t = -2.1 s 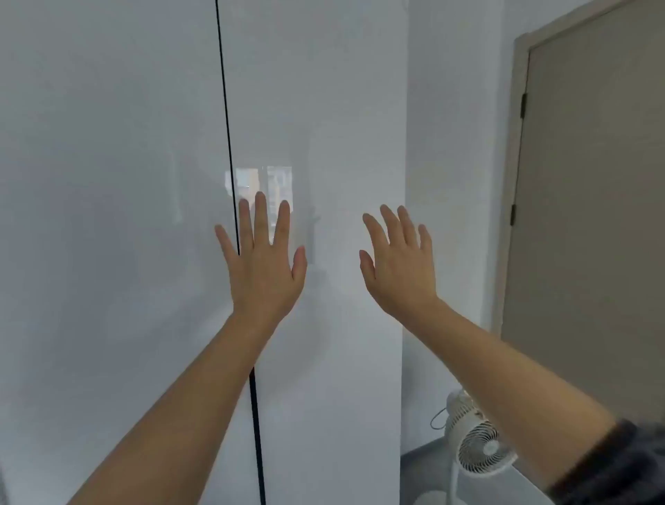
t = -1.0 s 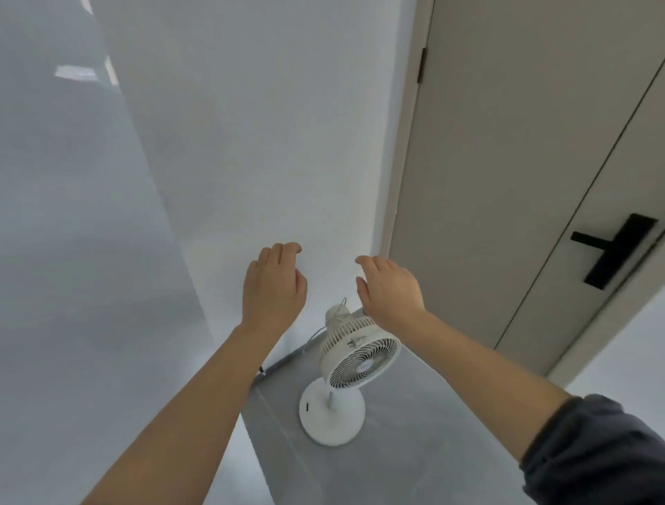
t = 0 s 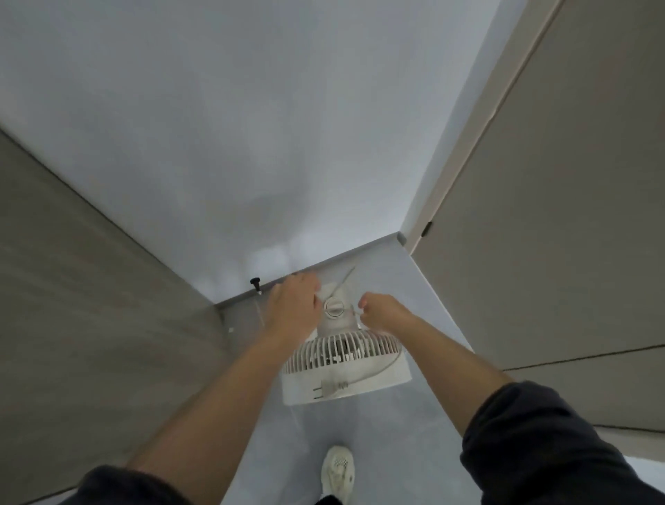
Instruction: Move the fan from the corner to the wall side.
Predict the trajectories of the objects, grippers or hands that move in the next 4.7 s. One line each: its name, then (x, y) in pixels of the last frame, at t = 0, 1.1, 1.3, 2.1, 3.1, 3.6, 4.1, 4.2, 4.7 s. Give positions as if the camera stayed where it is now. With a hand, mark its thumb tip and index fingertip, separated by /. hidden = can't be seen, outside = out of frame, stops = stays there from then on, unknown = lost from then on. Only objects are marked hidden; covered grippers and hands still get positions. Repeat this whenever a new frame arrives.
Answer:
white pedestal fan: (341, 354) (344, 361) (344, 361) (330, 404) outside outside hidden hidden hidden
grey fan power cord: (341, 285) (356, 306) (356, 306) (345, 316) (240, 490) outside outside outside outside
left hand: (312, 288)/(317, 291) (318, 293)/(328, 307) (317, 280)/(329, 302) (294, 322)/(314, 342) outside outside unknown
right hand: (367, 313)/(360, 304) (378, 328)/(372, 355) (370, 330)/(368, 355) (362, 362)/(365, 392) outside outside unknown

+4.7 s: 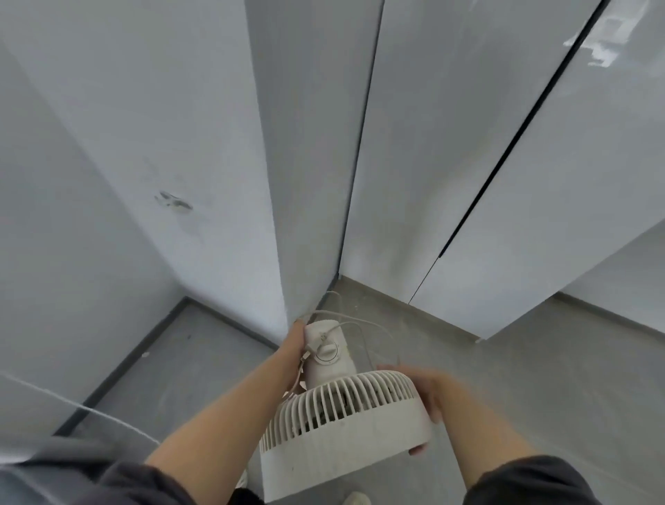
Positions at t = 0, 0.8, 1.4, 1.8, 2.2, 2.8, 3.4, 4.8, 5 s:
white pedestal fan: (338, 403) (151, 336) (84, 302) (81, 295) (79, 286) (73, 271) (73, 269) (77, 282) (73, 283)
grey fan power cord: (341, 317) (198, 278) (138, 259) (131, 257) (128, 253) (123, 240) (127, 239) (115, 241) (112, 242)
left hand: (304, 316)/(322, 344) (169, 284)/(177, 291) (109, 264)/(112, 269) (100, 260)/(104, 266) (96, 254)/(100, 258) (93, 244)/(94, 248) (91, 249)/(98, 253) (95, 260)/(104, 265) (92, 261)/(99, 266)
right hand: (367, 382)/(378, 418) (206, 330)/(219, 357) (157, 298)/(156, 327) (149, 295)/(145, 319) (142, 285)/(143, 311) (140, 276)/(133, 294) (148, 274)/(152, 288) (108, 264)/(123, 278) (102, 260)/(124, 277)

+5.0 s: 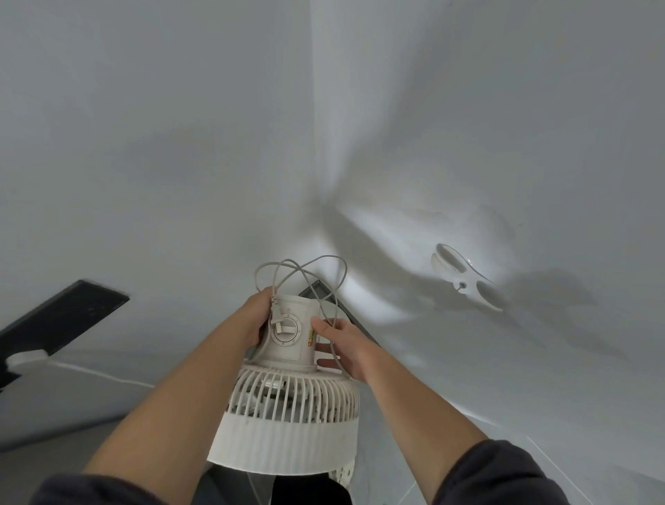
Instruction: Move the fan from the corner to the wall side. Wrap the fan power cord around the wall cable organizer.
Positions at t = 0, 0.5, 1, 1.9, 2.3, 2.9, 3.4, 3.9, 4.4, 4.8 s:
white pedestal fan: (288, 396) (294, 409) stops
grey fan power cord: (312, 271) (323, 277) (352, 278) (399, 259) (438, 269) (448, 278) (448, 300) (502, 300) (507, 285) (549, 256)
left hand: (280, 293)/(290, 307) (279, 283)/(279, 301) (309, 256)/(289, 272) (368, 257)/(333, 269) (358, 240)/(346, 260) (406, 250)/(408, 273) (403, 285)/(392, 294) (388, 261)/(377, 274) (411, 281)/(396, 297) (423, 349)/(434, 342)
right hand: (306, 319)/(314, 325) (359, 333)/(354, 337) (376, 332)/(369, 343) (425, 311)/(425, 310) (515, 322)/(500, 327) (473, 324)/(474, 335) (507, 322)/(494, 332) outside/(627, 377) (573, 350)/(544, 358) (569, 302)/(545, 306)

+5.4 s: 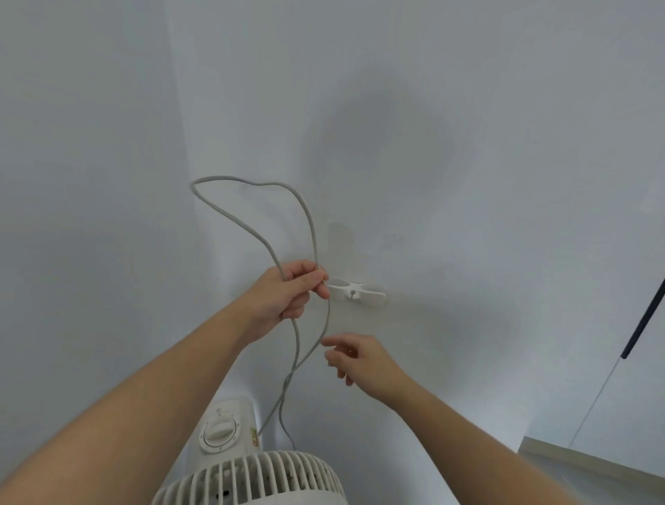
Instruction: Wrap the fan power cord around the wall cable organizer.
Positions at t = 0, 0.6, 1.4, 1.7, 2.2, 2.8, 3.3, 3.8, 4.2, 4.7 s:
grey fan power cord: (281, 185) (261, 191) (263, 242) (282, 287) (332, 321) (343, 267) (345, 283) (328, 322) (360, 268) (367, 264)
left hand: (321, 273)/(325, 279) (310, 259)/(316, 265) (302, 274)/(310, 279) (288, 316)/(292, 323) (324, 326)/(324, 331) (335, 276)/(340, 280) (340, 279)/(348, 281) (321, 284)/(325, 290) (341, 239)/(363, 254) (362, 253)/(377, 267)
right hand: (327, 353)/(320, 344) (306, 350)/(298, 352) (335, 319)/(326, 323) (352, 280)/(344, 289) (388, 207)/(385, 239) (381, 246)/(383, 238) (349, 329)/(342, 328) (394, 362)/(376, 338) (424, 418)/(387, 364) (371, 286)/(377, 297)

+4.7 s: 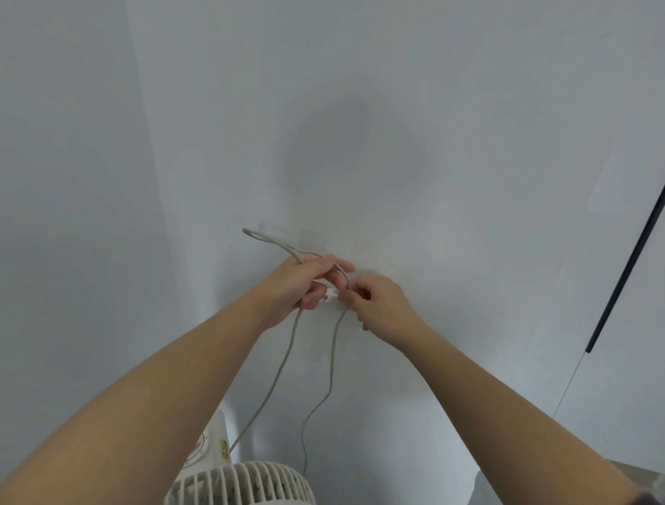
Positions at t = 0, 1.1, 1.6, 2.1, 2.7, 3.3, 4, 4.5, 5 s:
grey fan power cord: (338, 269) (336, 266) (341, 290) (347, 325) (347, 330) (343, 339) (345, 360) (299, 316) (295, 320)
left hand: (332, 258)/(348, 272) (297, 269)/(295, 276) (286, 293)/(282, 297) (299, 316)/(299, 316) (306, 314)/(302, 318) (317, 407)/(324, 397) (319, 378)/(309, 394) (256, 305)/(252, 323) (254, 285)/(265, 290)
right hand: (342, 290)/(348, 302) (374, 259)/(366, 271) (392, 315)/(400, 321) (363, 347)/(360, 348) (363, 367)/(362, 379) (337, 378)/(334, 379) (346, 320)/(341, 327) (364, 311)/(355, 308) (341, 308)/(321, 297)

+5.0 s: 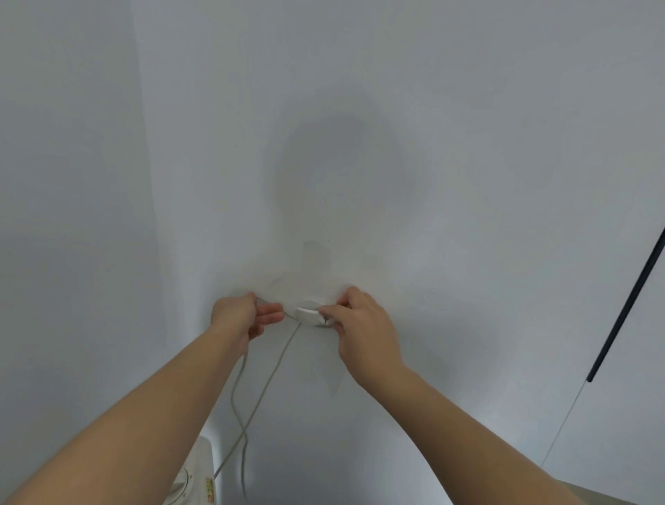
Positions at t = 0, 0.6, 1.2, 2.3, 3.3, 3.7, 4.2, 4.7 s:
grey fan power cord: (291, 338) (291, 331) (289, 296) (337, 343) (303, 340) (291, 330) (288, 326) (287, 320)
left hand: (248, 298)/(260, 305) (265, 268)/(272, 276) (261, 276)/(269, 287) (305, 346)/(313, 353) (278, 325)/(267, 348) (256, 319)/(255, 342) (257, 311)/(258, 330) (257, 297)/(261, 313)
right hand: (343, 328)/(321, 315) (320, 312)/(314, 308) (302, 301)/(325, 315) (369, 320)/(355, 319) (333, 325)/(311, 306) (323, 330)/(312, 306) (328, 348)/(322, 324) (310, 331)/(315, 316)

